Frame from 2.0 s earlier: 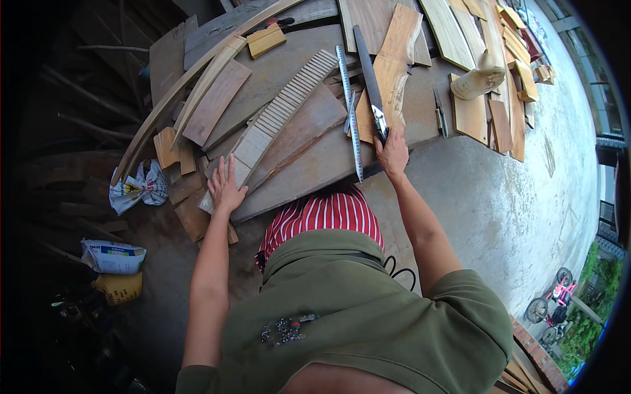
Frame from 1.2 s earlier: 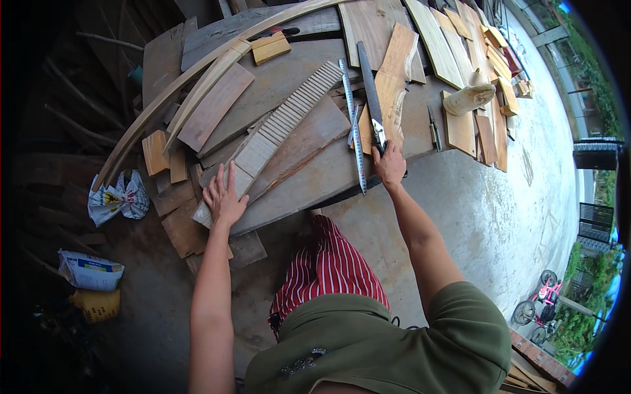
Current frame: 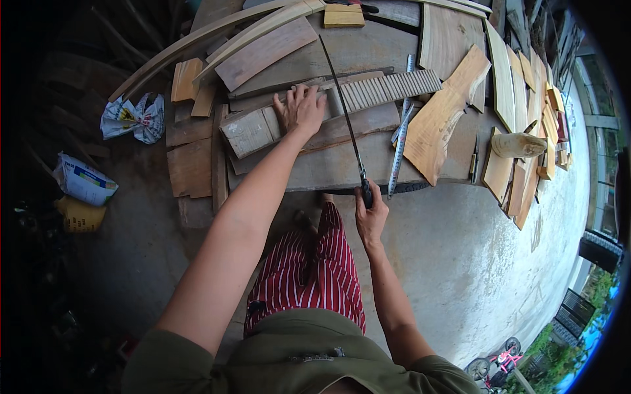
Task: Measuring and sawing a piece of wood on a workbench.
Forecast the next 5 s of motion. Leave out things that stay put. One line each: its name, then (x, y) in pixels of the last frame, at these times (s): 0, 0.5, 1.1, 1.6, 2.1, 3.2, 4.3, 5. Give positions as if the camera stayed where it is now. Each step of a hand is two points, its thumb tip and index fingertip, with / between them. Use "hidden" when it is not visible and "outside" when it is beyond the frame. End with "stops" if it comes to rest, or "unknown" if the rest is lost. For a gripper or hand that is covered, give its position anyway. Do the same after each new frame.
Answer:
hand saw with black handle: (351, 130) (350, 131) (353, 137) (342, 123) (338, 124) (338, 136) (340, 124) (336, 123)
right hand: (358, 190)/(367, 179) (363, 190)/(370, 181) (368, 200)/(372, 187) (360, 188)/(363, 174) (358, 190)/(360, 174) (362, 198)/(365, 188) (359, 185)/(363, 185) (355, 184)/(360, 184)

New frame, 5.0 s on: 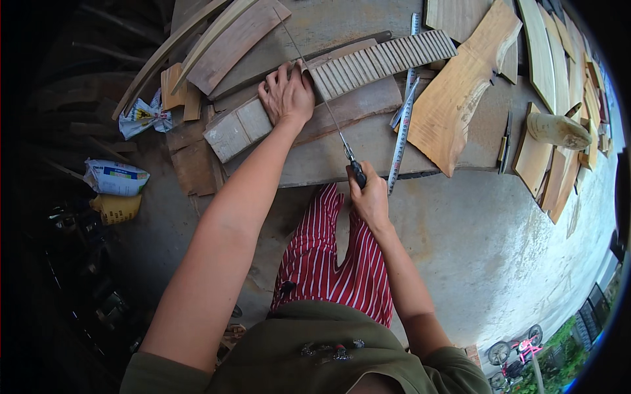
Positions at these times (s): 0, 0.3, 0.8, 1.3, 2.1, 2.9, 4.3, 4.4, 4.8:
hand saw with black handle: (327, 106) (324, 93) (326, 89) (327, 89) (340, 121) (341, 119) (337, 139) (340, 132) (340, 146)
right hand: (353, 176)/(359, 176) (351, 165)/(357, 165) (348, 161)/(354, 160) (347, 162)/(354, 162) (362, 192)/(366, 189) (362, 189)/(367, 188) (361, 215)/(366, 210) (362, 208)/(367, 203) (364, 224)/(368, 218)

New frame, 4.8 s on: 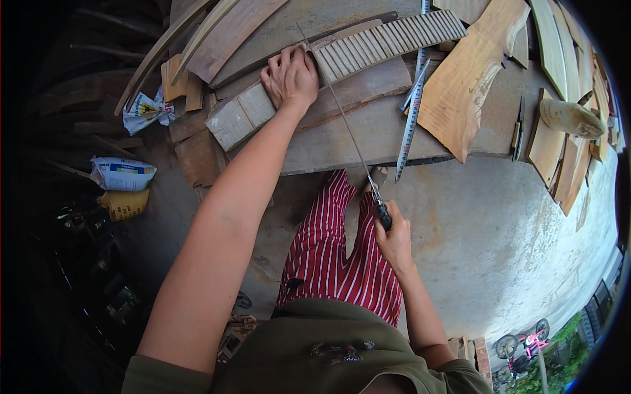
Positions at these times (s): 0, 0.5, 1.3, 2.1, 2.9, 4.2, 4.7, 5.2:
hand saw with black handle: (349, 131) (351, 128) (342, 110) (336, 81) (342, 103) (344, 108) stops
right hand: (375, 213)/(379, 206) (378, 206)/(380, 203) (368, 179)/(373, 176) (363, 153)/(368, 153) (369, 177)/(375, 174) (371, 184)/(376, 179) (367, 176)/(373, 176) (372, 181)/(376, 178)

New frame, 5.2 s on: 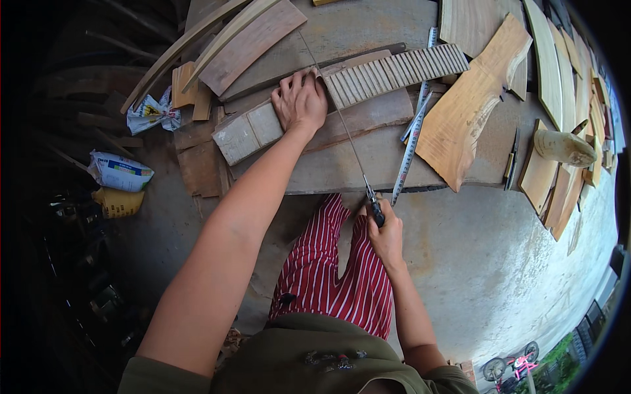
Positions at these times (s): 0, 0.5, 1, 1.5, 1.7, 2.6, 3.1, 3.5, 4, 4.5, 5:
hand saw with black handle: (349, 135) (348, 133) (348, 135) (348, 138) (339, 111) (350, 138) (349, 132) (352, 140) (351, 137) (350, 136) (350, 144)
right hand: (368, 206)/(372, 203) (369, 208)/(373, 206) (366, 208)/(372, 207) (369, 211)/(374, 208) (362, 187)/(368, 187) (370, 212)/(374, 208) (368, 208)/(373, 207) (371, 214)/(375, 213) (368, 210)/(374, 211) (367, 208)/(372, 208) (370, 216)/(376, 216)

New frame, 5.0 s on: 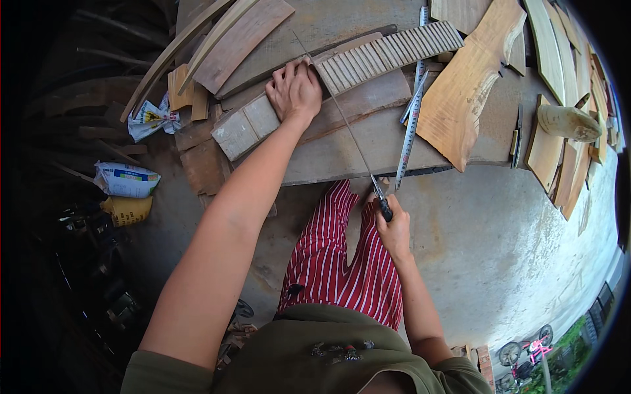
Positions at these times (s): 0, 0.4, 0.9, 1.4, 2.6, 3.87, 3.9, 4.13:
hand saw with black handle: (350, 130) (339, 108) (335, 105) (336, 104) (349, 119) (334, 94) (340, 107) (346, 117)
right hand: (375, 202)/(382, 201) (369, 181)/(375, 181) (366, 178)/(373, 180) (366, 179)/(372, 179) (375, 192)/(379, 191) (361, 160)/(368, 162) (365, 175)/(372, 175) (370, 190)/(376, 190)

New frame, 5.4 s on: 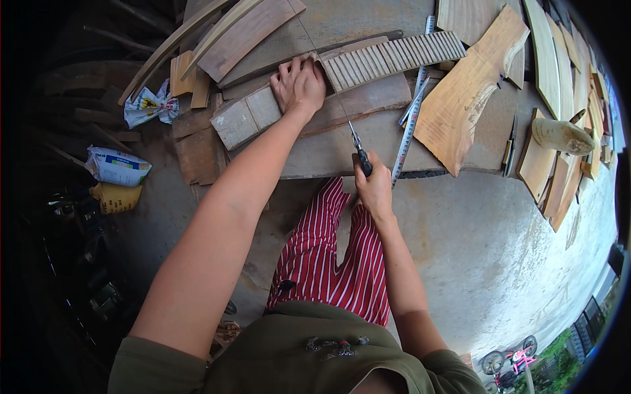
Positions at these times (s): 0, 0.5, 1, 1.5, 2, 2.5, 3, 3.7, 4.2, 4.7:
hand saw with black handle: (338, 95) (336, 82) (348, 124) (347, 114) (343, 105) (337, 99) (333, 99) (347, 125) (347, 124) (346, 120)
right hand: (359, 164)/(365, 166) (352, 148)/(358, 151) (367, 197)/(372, 198) (367, 187)/(371, 187) (364, 177)/(368, 179) (361, 174)/(368, 177) (358, 171)/(367, 173) (367, 199)/(373, 199) (368, 197)/(374, 197) (366, 194)/(373, 194)

